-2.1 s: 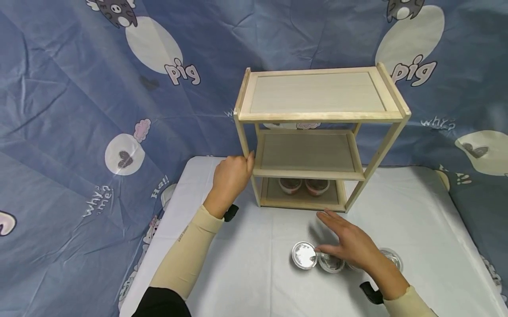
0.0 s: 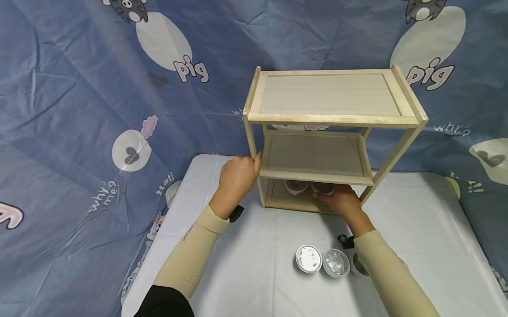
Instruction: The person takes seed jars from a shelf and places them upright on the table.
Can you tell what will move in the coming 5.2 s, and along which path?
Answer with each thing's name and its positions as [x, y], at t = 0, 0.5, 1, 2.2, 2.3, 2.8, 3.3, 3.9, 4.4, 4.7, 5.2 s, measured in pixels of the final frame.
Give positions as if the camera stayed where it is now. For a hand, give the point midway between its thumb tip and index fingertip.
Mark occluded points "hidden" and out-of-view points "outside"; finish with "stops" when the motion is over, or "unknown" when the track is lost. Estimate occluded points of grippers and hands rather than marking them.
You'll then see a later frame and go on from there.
clear seed jar with silver lid: [323, 188] [322, 188] [323, 188] [321, 193] [322, 194] [315, 205] [313, 212] [300, 228] [292, 243] [288, 249] [283, 254]
right hand: [317, 185] [318, 185] [317, 185] [318, 192] [317, 195] [311, 206] [309, 213] [297, 228] [288, 242] [284, 248] [279, 253]

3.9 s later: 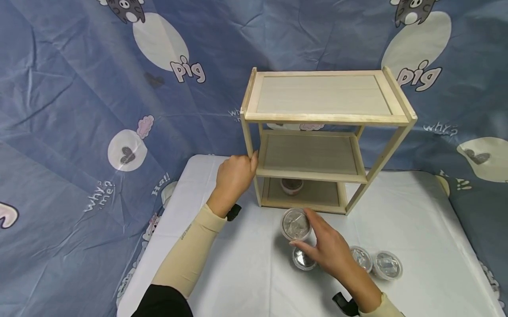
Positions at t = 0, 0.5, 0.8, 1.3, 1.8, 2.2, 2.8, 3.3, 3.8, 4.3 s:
clear seed jar with silver lid: [296, 225] [288, 240] [284, 246] [279, 251] stops
right hand: [293, 226] [284, 239] [280, 245] [276, 251] [273, 254] [272, 255] [273, 257] [273, 257] [274, 253] [274, 253]

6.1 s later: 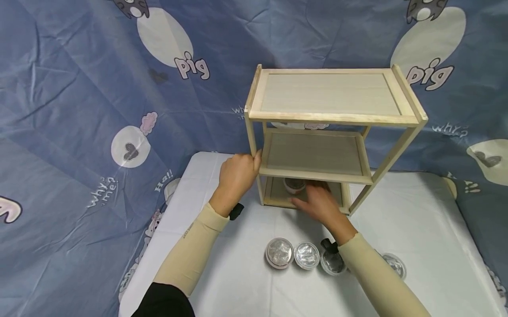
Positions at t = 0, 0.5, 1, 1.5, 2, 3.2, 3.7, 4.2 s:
clear seed jar with silver lid: [294, 184] [294, 184] [294, 184] [294, 184] [293, 184] [290, 190] [286, 194] [285, 199]
right hand: [290, 186] [289, 183] [287, 184] [288, 181] [287, 180] [284, 188] [280, 192] [279, 197]

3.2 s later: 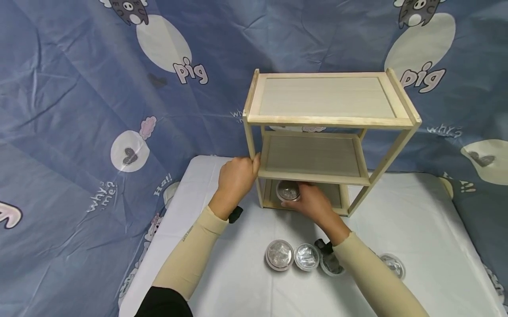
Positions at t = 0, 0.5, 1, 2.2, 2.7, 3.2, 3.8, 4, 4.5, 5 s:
clear seed jar with silver lid: [288, 191] [284, 196] [284, 200] [263, 215] [255, 223] [249, 234] [245, 248] [245, 252] stops
right hand: [283, 190] [279, 194] [278, 199] [257, 214] [249, 222] [244, 234] [242, 248] [241, 251] stops

